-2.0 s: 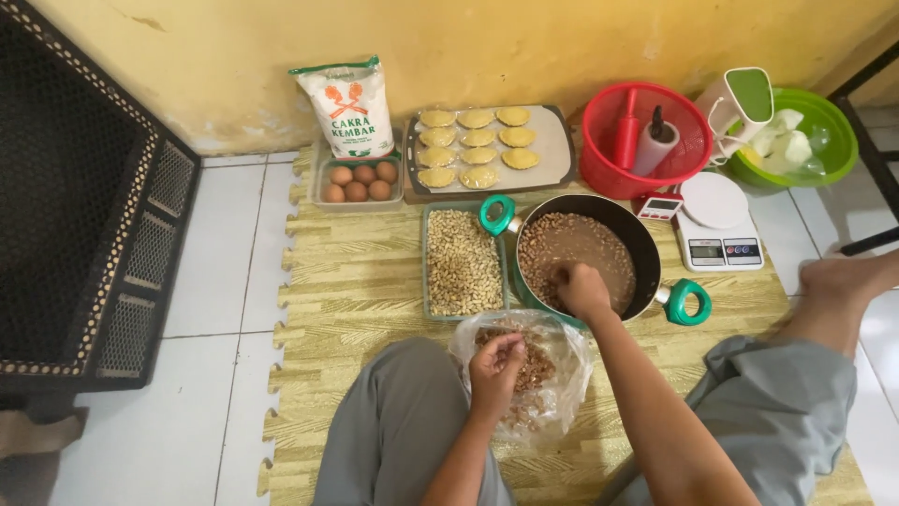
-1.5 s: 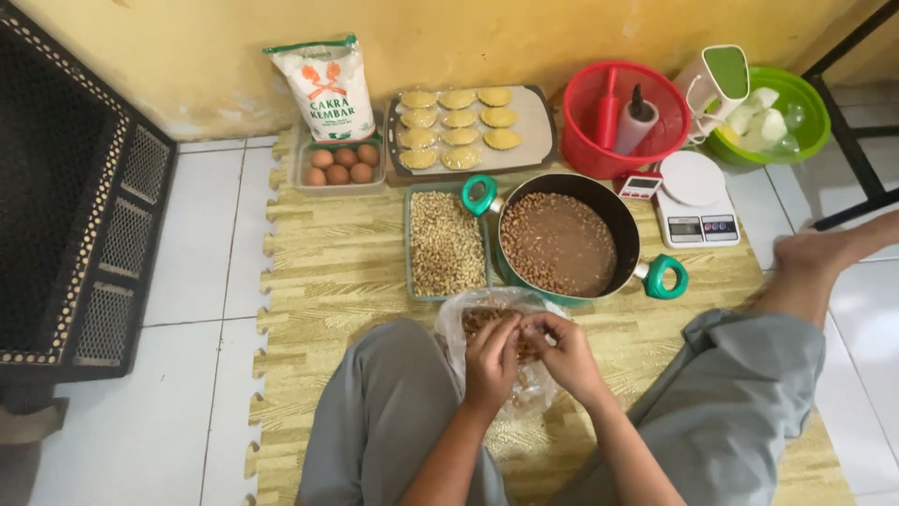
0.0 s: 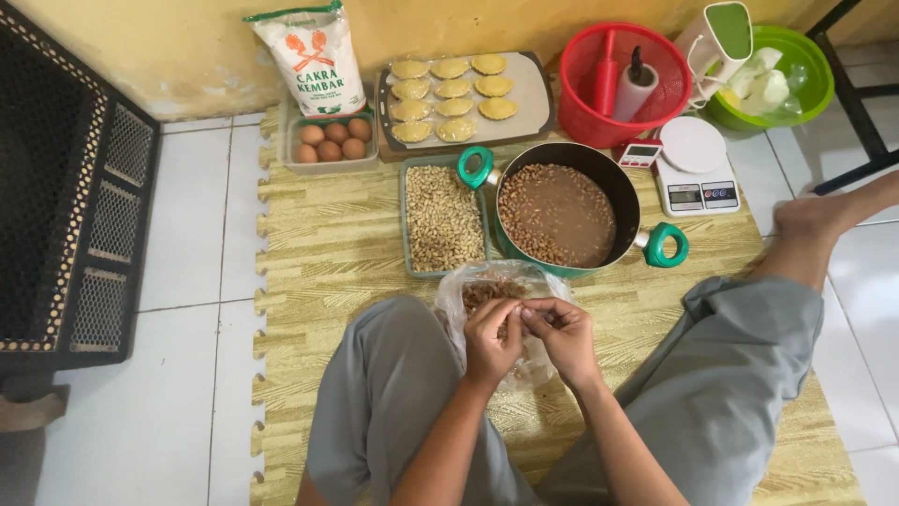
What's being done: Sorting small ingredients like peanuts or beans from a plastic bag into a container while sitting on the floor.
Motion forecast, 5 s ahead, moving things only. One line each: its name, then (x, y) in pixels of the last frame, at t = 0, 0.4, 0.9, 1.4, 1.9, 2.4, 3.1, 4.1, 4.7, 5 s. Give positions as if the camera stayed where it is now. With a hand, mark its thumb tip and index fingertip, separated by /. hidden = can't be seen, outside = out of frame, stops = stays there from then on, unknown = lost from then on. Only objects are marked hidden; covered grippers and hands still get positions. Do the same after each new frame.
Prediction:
soaked peanut: (520, 308) (516, 307) (521, 305) (516, 302) (516, 302) (514, 303) (512, 304) (485, 242) hidden hidden
left hand: (517, 306)/(527, 305) (511, 304)/(520, 305) (516, 306)/(521, 307) (514, 306)/(514, 297) (508, 303)/(513, 299) (503, 299)/(511, 301) (506, 297)/(509, 297) (491, 296)/(491, 291) (499, 290)/(504, 285) (499, 295)/(507, 295)
right hand: (521, 311)/(522, 304) (517, 315)/(518, 303) (522, 309)/(524, 301) (519, 309)/(517, 296) (515, 310)/(518, 298) (519, 309)/(518, 298) (515, 305)/(514, 300) (484, 251)/(486, 235) (499, 293)/(508, 277) (500, 306)/(507, 289)

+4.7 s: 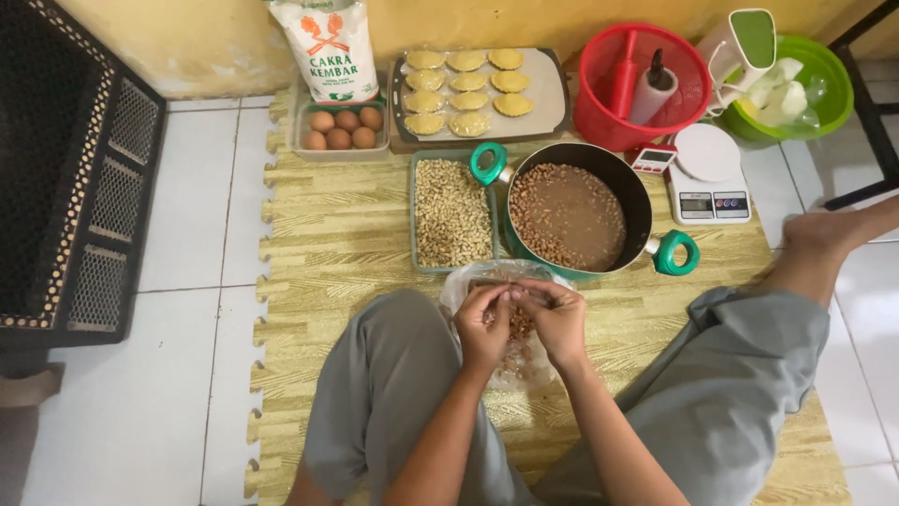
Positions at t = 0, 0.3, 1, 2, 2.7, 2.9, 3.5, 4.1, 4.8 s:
soaked peanut: (511, 290) (512, 298) (524, 305) stops
left hand: (507, 292)/(513, 287) (507, 296)/(515, 297) (517, 303)/(527, 303) stops
right hand: (507, 294)/(517, 279) (507, 307)/(515, 291) (516, 312)/(526, 294) (517, 314)/(526, 300) (526, 310)/(524, 301) stops

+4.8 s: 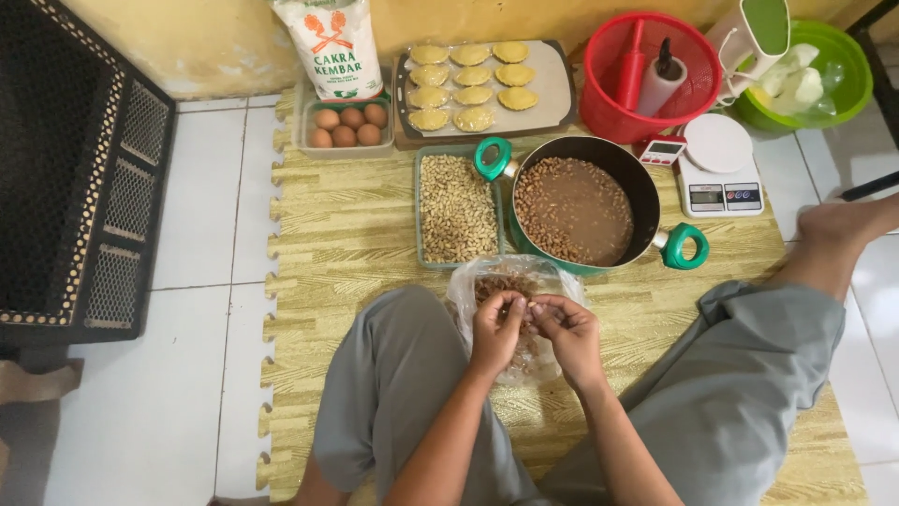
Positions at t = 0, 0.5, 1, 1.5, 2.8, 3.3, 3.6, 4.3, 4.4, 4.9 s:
soaked peanut: (530, 305) (503, 235) hidden hidden hidden hidden hidden hidden hidden hidden
soaked peanut: hidden hidden (526, 295) (531, 308) (540, 312) (526, 307) (529, 303) hidden hidden hidden
left hand: (527, 303)/(531, 304) (518, 300)/(511, 296) (517, 296)/(521, 290) (527, 308)/(537, 304) (534, 313)/(537, 313) (519, 305)/(527, 303) (518, 301)/(524, 301) (514, 307)/(527, 304) (518, 308)/(528, 307) (523, 304)/(525, 298)
right hand: (538, 308)/(536, 299) (511, 237)/(506, 226) (531, 299)/(532, 298) (529, 314)/(531, 304) (541, 313)/(540, 305) (522, 316)/(523, 301) (536, 308)/(533, 296) (546, 223)/(545, 208) (563, 226)/(562, 212) (555, 245)/(558, 241)

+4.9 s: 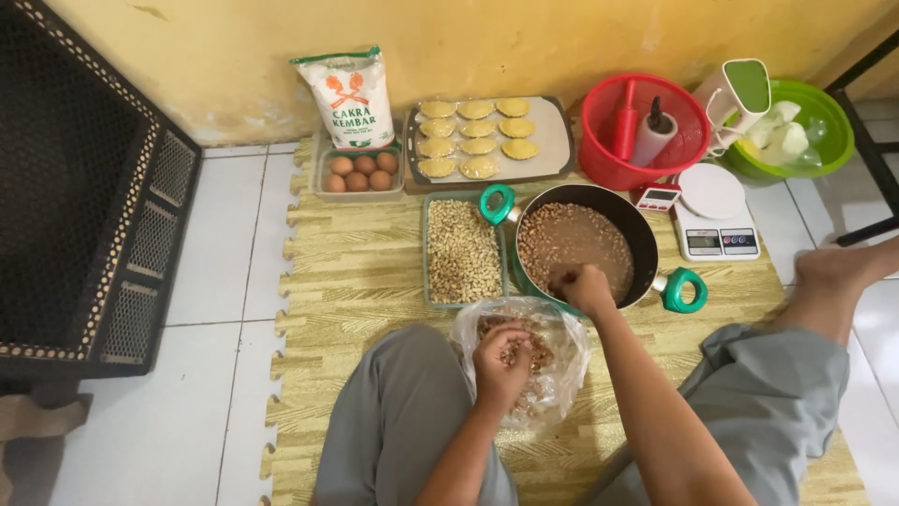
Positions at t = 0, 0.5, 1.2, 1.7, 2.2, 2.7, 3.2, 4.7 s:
soaked peanut: hidden (557, 306) (540, 347) (536, 347) (541, 347) (541, 347) (537, 347) (533, 341)
right hand: (557, 287)/(560, 283) (552, 308)/(558, 298) (535, 354)/(540, 341) (537, 355)/(539, 346) (542, 352)/(545, 343) (539, 352)/(539, 344) (537, 349)/(536, 340) (539, 342)/(535, 336)

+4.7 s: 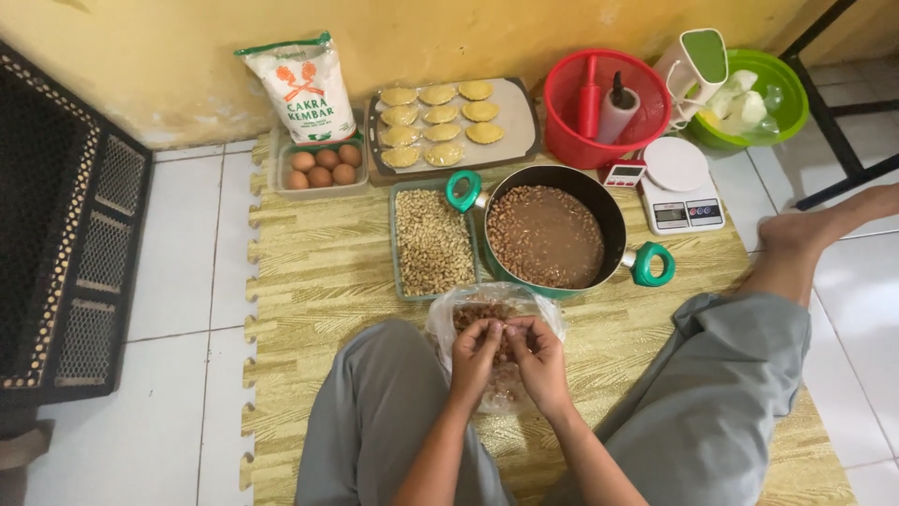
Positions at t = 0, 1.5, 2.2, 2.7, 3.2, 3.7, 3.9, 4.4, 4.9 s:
soaked peanut: (504, 327) (499, 336) (483, 289) hidden hidden hidden hidden hidden hidden
left hand: (496, 325)/(505, 328) (494, 331)/(499, 332) (489, 331)/(486, 315) (482, 322)/(484, 312) (502, 335)/(504, 324) (503, 337)/(509, 332) (505, 336)/(507, 328) (500, 334)/(503, 331) (505, 333)/(512, 333)
right hand: (511, 329)/(506, 323) (499, 342)/(501, 339) (483, 295)/(484, 284) (492, 314)/(493, 293) (512, 338)/(512, 331) (511, 341)/(516, 339) (511, 342)/(515, 342) (509, 345)/(513, 345) (508, 337)/(519, 348)

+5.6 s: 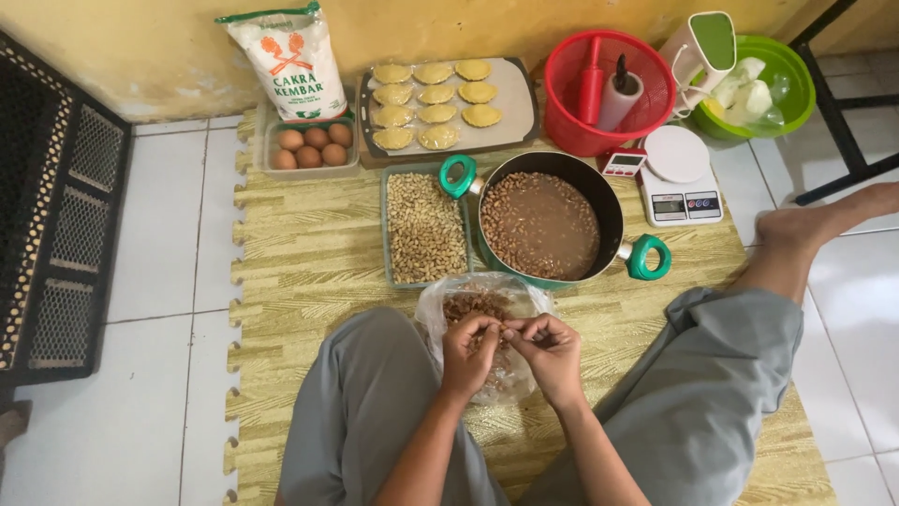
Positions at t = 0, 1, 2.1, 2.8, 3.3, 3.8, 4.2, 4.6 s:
left hand: (495, 326)/(502, 327) (495, 325)/(501, 333) (493, 324)/(500, 321) (492, 320)/(499, 325) (487, 316)/(496, 319) (491, 317)/(498, 319) (499, 323)/(493, 317) (486, 319)/(492, 306)
right hand: (503, 331)/(524, 342) (501, 335)/(520, 348) (495, 330)/(513, 343) (507, 325)/(503, 332) (494, 327)/(496, 318) (491, 330)/(496, 321) (503, 313)/(507, 306) (478, 256)/(478, 231)

